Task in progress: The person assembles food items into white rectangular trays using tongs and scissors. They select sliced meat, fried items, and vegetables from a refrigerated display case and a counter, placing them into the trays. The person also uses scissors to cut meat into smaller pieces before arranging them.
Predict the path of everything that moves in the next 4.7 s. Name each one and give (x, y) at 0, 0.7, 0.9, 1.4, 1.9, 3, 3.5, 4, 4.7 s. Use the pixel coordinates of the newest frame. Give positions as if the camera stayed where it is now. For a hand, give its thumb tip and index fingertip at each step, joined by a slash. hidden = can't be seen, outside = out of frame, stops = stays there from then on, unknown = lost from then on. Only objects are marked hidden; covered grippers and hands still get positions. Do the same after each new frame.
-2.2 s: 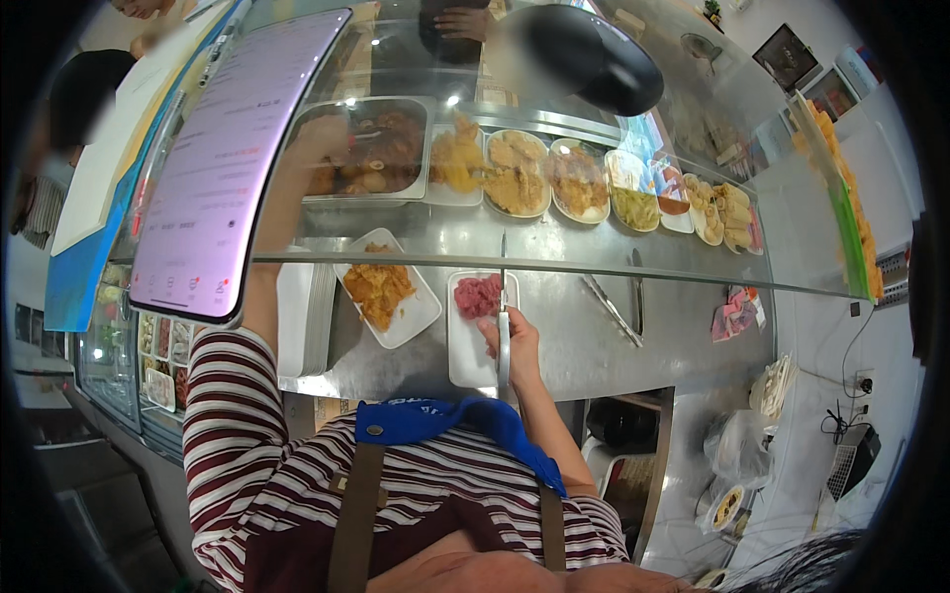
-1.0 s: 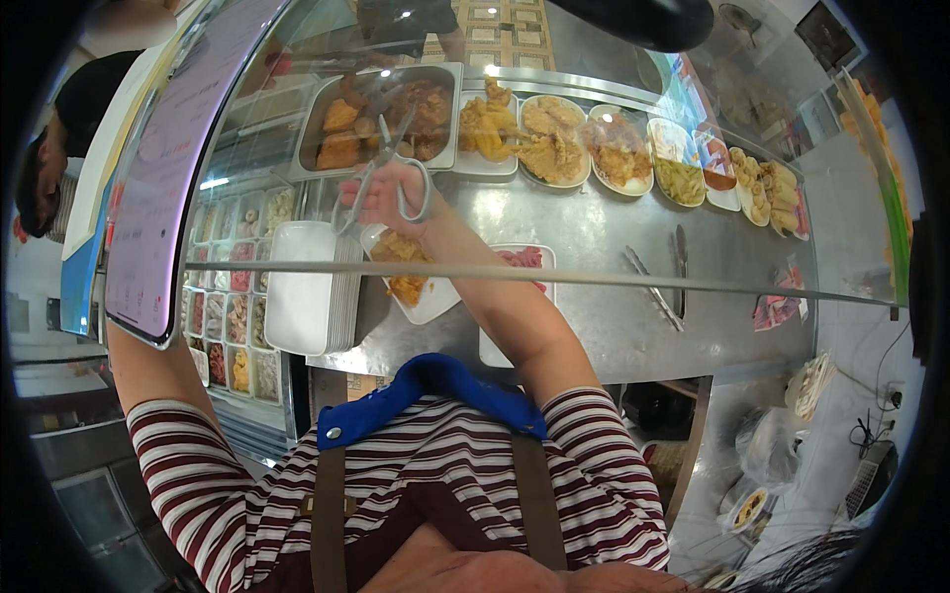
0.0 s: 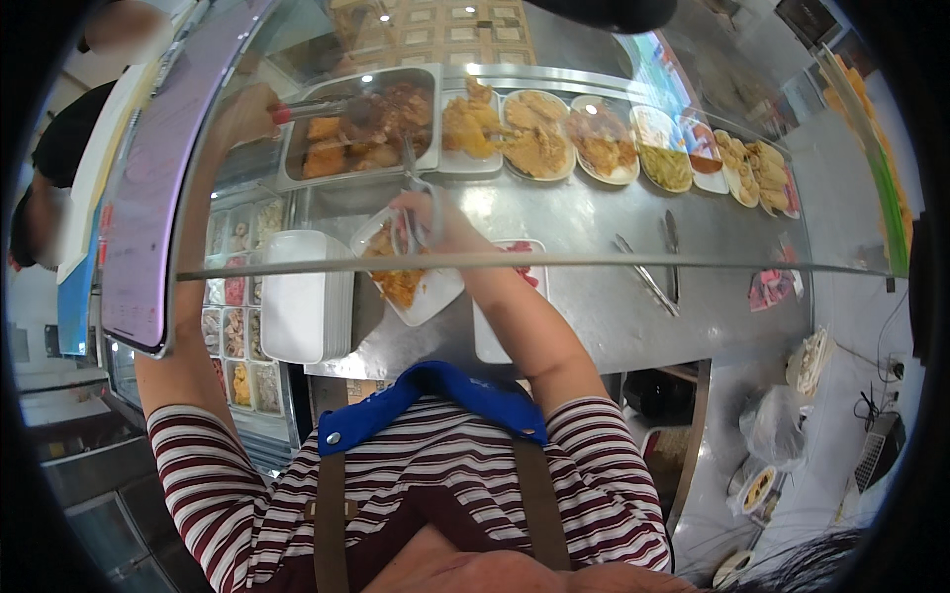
grey-handled kitchen scissors: (411, 193) (618, 327) (604, 320) (597, 287) (615, 277) stops
red-handled tongs: (312, 108) (433, 264) (368, 260) (367, 259) (572, 292) (715, 293) stops
all-metal tongs: (659, 268) (659, 268) (659, 268) (659, 268) (659, 268) (668, 251) (441, 386) (232, 426) (168, 399)
white tray with red meat pieces: (509, 296) (509, 296) (509, 296) (509, 296) (509, 296) (501, 314) (345, 452) (254, 501) (168, 461)
brown braised food piece: (371, 113) (492, 263) (410, 236) (392, 249) (392, 249) (392, 249) (392, 249) hidden hidden
left hand: (264, 134)/(261, 120) (377, 286)/(378, 264) (321, 285)/(314, 266) (322, 287)/(313, 265) (565, 342)/(555, 307) (464, 323)/(459, 324) (328, 469)/(330, 471) (255, 516)/(256, 518) (169, 473)/(169, 474)
right hand: (403, 203)/(402, 212) (604, 347)/(605, 326) (597, 344)/(595, 323) (603, 309)/(611, 278) (561, 315)/(554, 297) (679, 272)/(683, 274) (466, 409)/(459, 372) (257, 448)/(258, 451) (172, 422)/(171, 407)

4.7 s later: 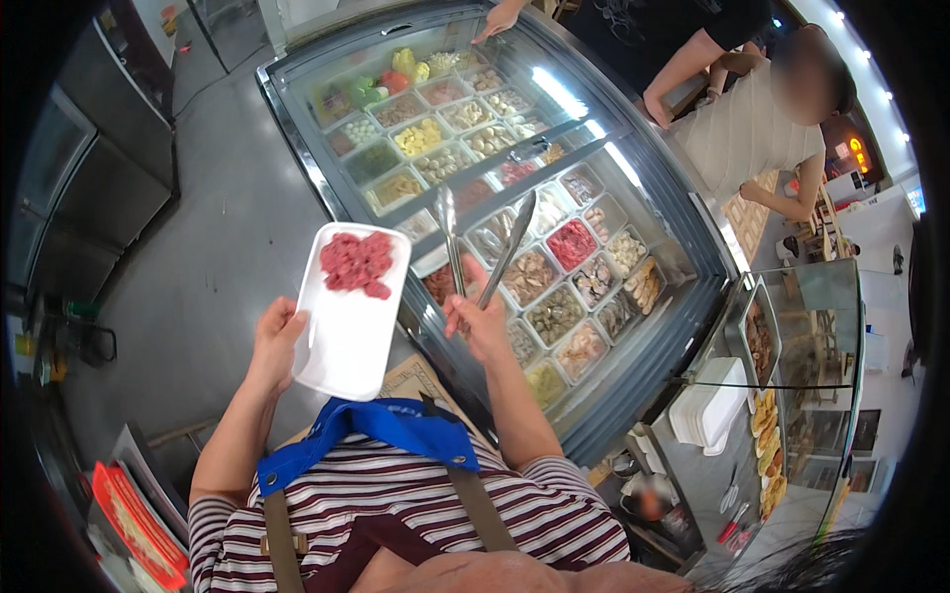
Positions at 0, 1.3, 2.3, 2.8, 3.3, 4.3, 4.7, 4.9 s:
all-metal tongs: (478, 264) (392, 51) (374, 25) (449, 55) (420, 92) (449, 108) stops
white tray with red meat pieces: (350, 310) (310, 47) (333, 33) (333, 43) (354, 67) (374, 95) (382, 104) (389, 105)
sliding glass display lid: (430, 119) (430, 119) (452, 126) (493, 157) (530, 167) stops
left hand: (305, 312)/(306, 315) (289, 44)/(317, 52) (311, 29)/(334, 42) (308, 39)/(334, 49) (333, 59)/(356, 67) (357, 90)/(376, 100) (366, 101)/(384, 108) (375, 102)/(393, 108)
right hand: (458, 295)/(462, 273) (394, 55)/(376, 55) (392, 34)/(400, 36) (457, 62)/(475, 60) (410, 99)/(403, 100) (443, 122)/(462, 123) (454, 113)/(461, 115) (457, 110)/(461, 114)

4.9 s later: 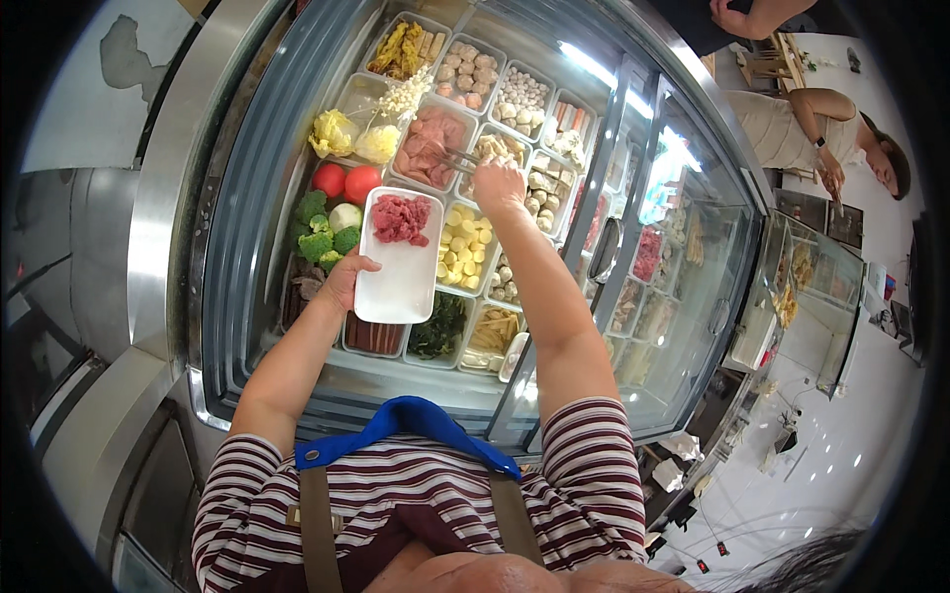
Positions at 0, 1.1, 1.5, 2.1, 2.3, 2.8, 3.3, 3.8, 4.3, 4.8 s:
all-metal tongs: (463, 162) (475, 231) (447, 143) (478, 141) (478, 168) (448, 254) (483, 276) (454, 180) (468, 172) (503, 360)
white tray with red meat pieces: (398, 255) (387, 246) (387, 249) (388, 246) (390, 233) (388, 240) (363, 297) (354, 296) (363, 264) (445, 308)
bunch of pink meat slices: (430, 156) (389, 250) (388, 253) (389, 249) (392, 236) (380, 254) (353, 308) (345, 313) (354, 280) (427, 320)
bunch of pink meat slices: hidden hidden (426, 149) (448, 129) (437, 149) (390, 238) (369, 287) (359, 290) (369, 257) (454, 296)
left hand: (375, 268)/(392, 240) (358, 226)/(398, 233) (357, 229)/(398, 234) (360, 227)/(400, 235) (362, 213)/(404, 220) (351, 216)/(392, 222) (319, 269)/(362, 272) (305, 283)/(345, 276) (319, 246)/(360, 247) (392, 269)/(438, 288)
right hand: (482, 179)/(486, 175) (489, 243)/(501, 211) (466, 146)/(473, 131) (489, 162)/(503, 163) (501, 199)/(512, 194) (469, 288)/(488, 258) (493, 308)/(509, 298) (480, 187)/(479, 185) (489, 190)/(498, 187) (524, 394)/(543, 371)

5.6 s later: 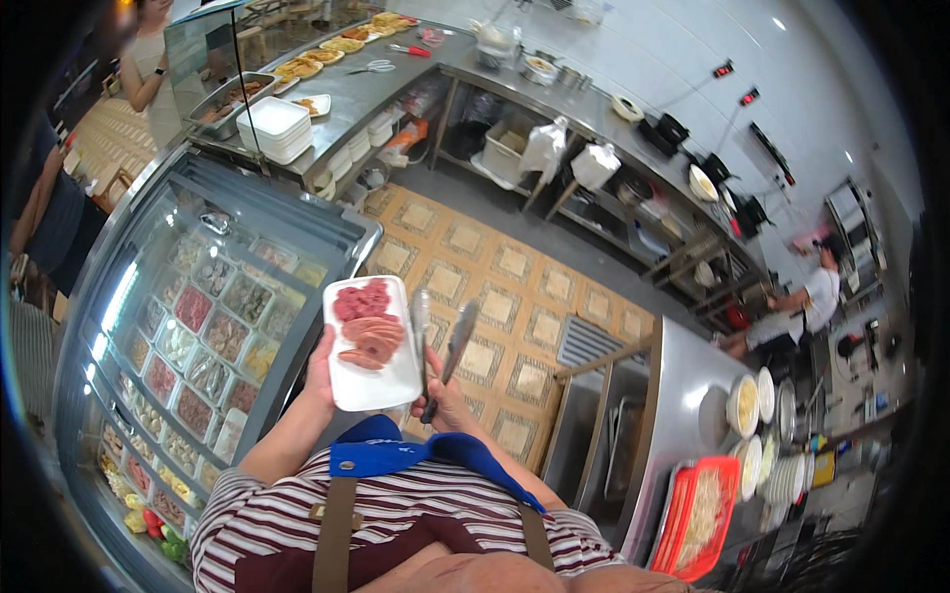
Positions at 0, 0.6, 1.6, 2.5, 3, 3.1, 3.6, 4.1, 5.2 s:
all-metal tongs: (439, 356) (548, 174) (582, 131) (652, 178) (667, 180) (668, 178) (653, 156) (657, 157) (584, 129)
white tray with red meat pieces: (371, 342) (500, 129) (554, 95) (640, 142) (652, 150) (653, 148) (638, 126) (639, 125) (632, 117)
white tray with fried food: (310, 105) (310, 105) (284, 125) (596, 122) (626, 141) (627, 140) (643, 156) (643, 156) hidden
brown braised food piece: hidden (324, 82) (283, 120) (608, 114) (636, 137) (637, 137) (646, 151) (646, 151) hidden
bunch of pink meat slices: (364, 354) (491, 179) (546, 118) (626, 160) (644, 165) (645, 162) (625, 145) (623, 145) hidden
bunch of pink meat slices: (374, 332) (499, 167) (555, 116) (633, 161) (651, 166) (652, 163) (632, 144) (629, 144) hidden
left hand: (328, 322)/(365, 321) (458, 146)/(476, 158) (294, 147)/(293, 151) (566, 122)/(568, 124) (607, 133)/(606, 132) (610, 134)/(609, 133) (615, 140)/(616, 140) (615, 136)/(613, 138) (537, 148)/(536, 151)
right hand: (430, 379)/(424, 351) (524, 197)/(525, 189) (560, 133)/(566, 133) (635, 175)/(638, 175) (650, 177)/(653, 178) (650, 173)/(654, 175) (637, 156)/(641, 155) (642, 156)/(646, 159) (584, 140)/(586, 138)

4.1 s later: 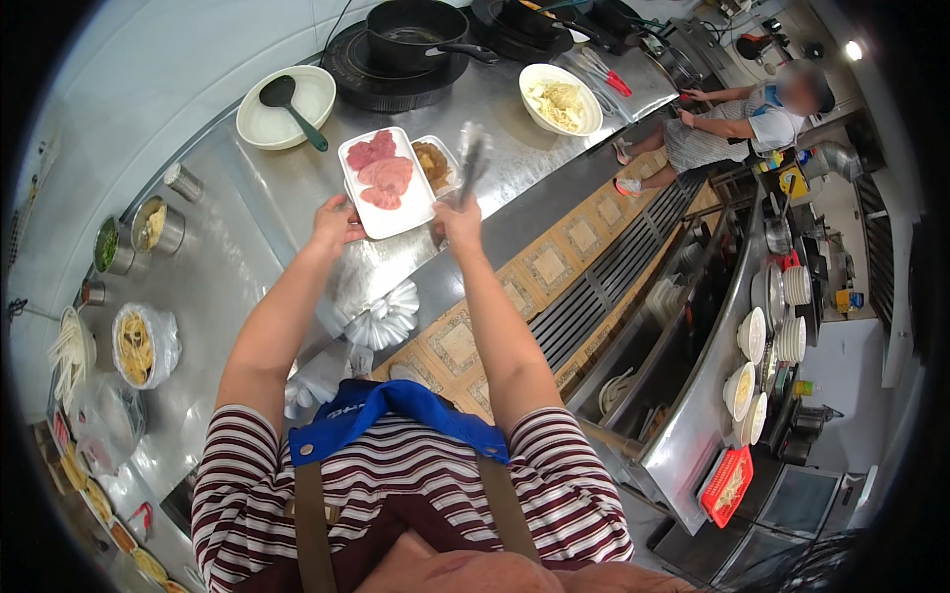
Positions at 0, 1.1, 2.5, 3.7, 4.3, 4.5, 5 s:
all-metal tongs: (471, 168) (330, 356) outside outside outside outside outside
white tray with red meat pieces: (387, 182) (367, 220) hidden hidden hidden hidden hidden
left hand: (353, 205)/(350, 198) (339, 453)/(340, 449) (514, 583)/(515, 582) outside outside outside outside
right hand: (442, 206)/(452, 198) (361, 386)/(353, 369) outside outside outside outside outside

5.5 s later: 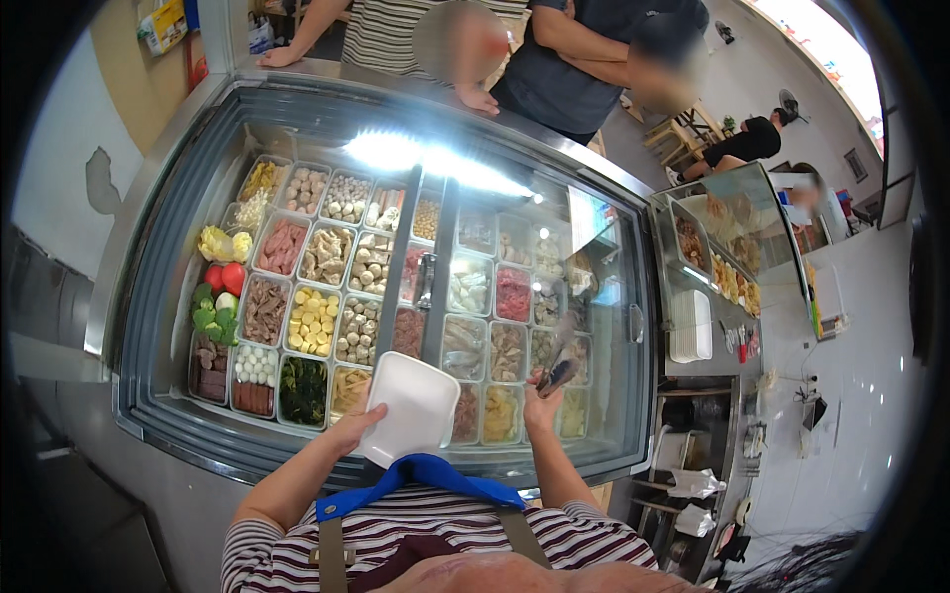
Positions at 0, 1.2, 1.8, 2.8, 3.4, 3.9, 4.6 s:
all-metal tongs: (558, 368) (330, 395) (341, 409) (343, 405) (623, 338) (629, 292) (523, 279)
empty white tray: (407, 412) (224, 389) (228, 377) (216, 378) (263, 408) (401, 456) (442, 440)
sliding glass display lid: (497, 311) (497, 311) (497, 311) (497, 311) (499, 343) (506, 321) (506, 321)
sliding glass display lid with handle: (527, 319) (527, 319) (527, 319) (527, 319) (527, 319) (517, 321) (419, 307)
left hand: (383, 407)/(378, 382) (190, 406)/(205, 390) (195, 386)/(211, 379) (186, 383)/(205, 380) (240, 415)/(262, 402) (370, 468)/(372, 448) (431, 455)/(448, 441)
right hand: (530, 384)/(538, 375) (331, 433)/(348, 419) (350, 443)/(367, 435) (347, 446)/(366, 427) (606, 363)/(615, 367) (619, 326)/(627, 324) (533, 317)/(535, 311)

